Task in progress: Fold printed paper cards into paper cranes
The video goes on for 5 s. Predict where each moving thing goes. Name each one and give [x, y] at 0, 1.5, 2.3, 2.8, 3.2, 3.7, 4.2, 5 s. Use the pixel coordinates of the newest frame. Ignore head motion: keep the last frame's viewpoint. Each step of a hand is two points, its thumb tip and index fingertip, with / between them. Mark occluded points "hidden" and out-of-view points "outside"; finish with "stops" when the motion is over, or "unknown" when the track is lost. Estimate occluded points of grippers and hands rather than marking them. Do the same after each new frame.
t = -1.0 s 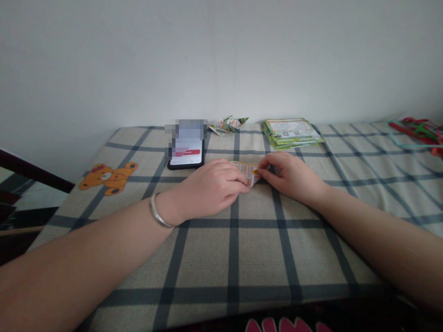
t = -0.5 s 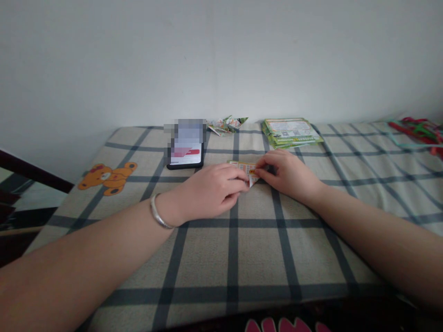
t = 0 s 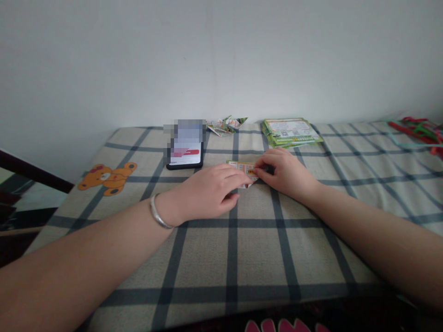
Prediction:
left hand: [237, 194]/[252, 185] [238, 190]/[249, 187] [237, 194]/[243, 187] [237, 194]/[243, 189] [237, 194]/[242, 191] [235, 194]/[242, 192] [234, 193]/[247, 190] [235, 190]/[247, 191]
right hand: [255, 170]/[257, 173] [257, 175]/[251, 175] [255, 184]/[248, 185] [255, 186]/[249, 187] [256, 186]/[251, 188] [262, 180]/[256, 181] [268, 177]/[262, 178] [270, 171]/[268, 174]

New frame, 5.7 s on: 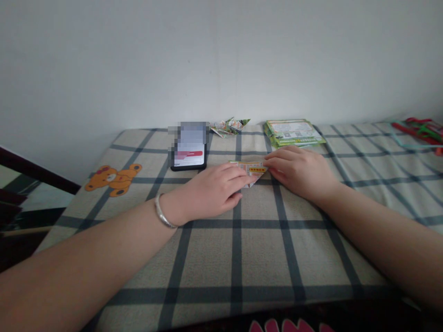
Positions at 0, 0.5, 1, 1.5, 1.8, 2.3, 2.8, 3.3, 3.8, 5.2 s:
folded printed paper card: [251, 172] [249, 171] [247, 172] [249, 171] [251, 171] [250, 173] [250, 174] [251, 178] [254, 179] [256, 180]
left hand: [241, 194]/[256, 181] [245, 187]/[246, 181] [245, 184]/[241, 185] [239, 175]/[250, 156] [240, 175]/[249, 154] [240, 175]/[239, 148] [237, 178]/[243, 149] [236, 176]/[246, 157] [241, 192]/[252, 190] [241, 192]/[254, 187]
right hand: [272, 167]/[265, 166] [268, 174]/[261, 172] [260, 182]/[258, 179] [261, 178]/[260, 172] [262, 177]/[260, 174] [265, 168]/[266, 166] [263, 169]/[261, 166] [264, 170]/[261, 162] [266, 170]/[266, 161] [271, 184]/[263, 185]

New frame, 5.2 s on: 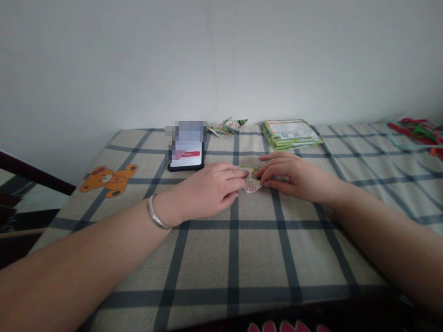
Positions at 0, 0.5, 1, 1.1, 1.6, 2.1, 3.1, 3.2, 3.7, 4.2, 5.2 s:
right hand: [266, 184]/[259, 186] [263, 177]/[260, 179] [258, 174]/[258, 177] [256, 174]/[257, 177] [257, 174]/[255, 176] [255, 173]/[253, 175] [257, 180]/[253, 178] [257, 180]/[253, 178] [255, 180]/[252, 178] [257, 179]/[254, 178] [267, 187]/[256, 187]

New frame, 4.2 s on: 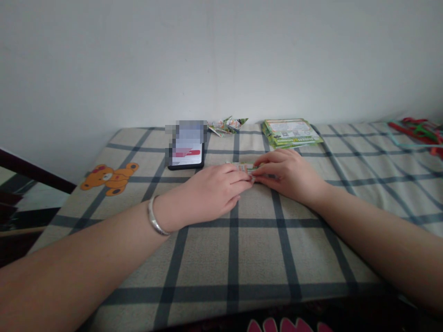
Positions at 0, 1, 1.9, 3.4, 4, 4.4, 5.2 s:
left hand: [241, 196]/[253, 185] [242, 198]/[251, 188] [240, 201]/[254, 188] [237, 192]/[239, 180] [236, 189]/[230, 178] [232, 183]/[230, 178] [239, 191]/[249, 182]
right hand: [257, 178]/[254, 176] [267, 186]/[256, 186] [274, 176]/[262, 176] [276, 171]/[268, 170] [271, 172]/[268, 172] [265, 173]/[265, 172] [265, 172]/[264, 170]

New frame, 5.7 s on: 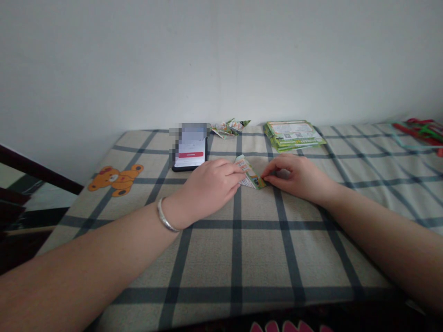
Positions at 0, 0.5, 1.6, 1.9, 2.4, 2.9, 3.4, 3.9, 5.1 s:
folded printed paper card: [248, 174] [253, 182] [250, 192] [250, 191] [251, 184] [249, 182] [249, 182] [252, 182] [249, 184]
left hand: [240, 183]/[248, 177] [238, 186]/[249, 182] [242, 188]/[244, 186] [243, 189]/[246, 185] [242, 189]/[249, 185] [244, 194]/[246, 186] [243, 196]/[234, 192] [244, 193]/[241, 189] [245, 183]/[235, 186]
right hand: [269, 178]/[265, 180] [270, 173]/[262, 169] [265, 192]/[253, 189] [265, 194]/[257, 193] [260, 192]/[260, 193] [260, 194]/[256, 193] [261, 192]/[259, 192] [265, 186]/[267, 189] [256, 182]/[257, 184]

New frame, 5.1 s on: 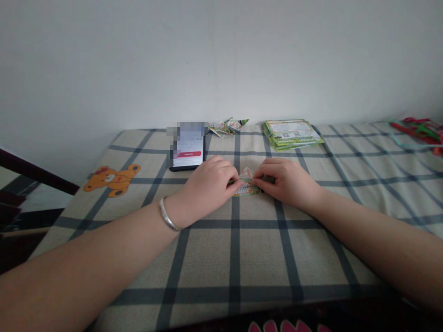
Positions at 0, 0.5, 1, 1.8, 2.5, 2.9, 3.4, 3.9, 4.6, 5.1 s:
left hand: [242, 183]/[233, 185] [241, 181]/[234, 185] [241, 183]/[242, 182] [245, 189]/[246, 188] [240, 189]/[244, 189] [235, 189]/[240, 191] [232, 187]/[236, 193] [227, 184]/[231, 195] [238, 186]/[230, 190] [240, 185]/[246, 171]
right hand: [254, 181]/[255, 184] [254, 179]/[258, 182] [253, 180]/[258, 181] [254, 183]/[253, 183] [259, 188]/[250, 188] [267, 185]/[259, 189] [277, 184]/[272, 188] [283, 183]/[278, 189] [284, 178]/[281, 181] [265, 181]/[266, 177]

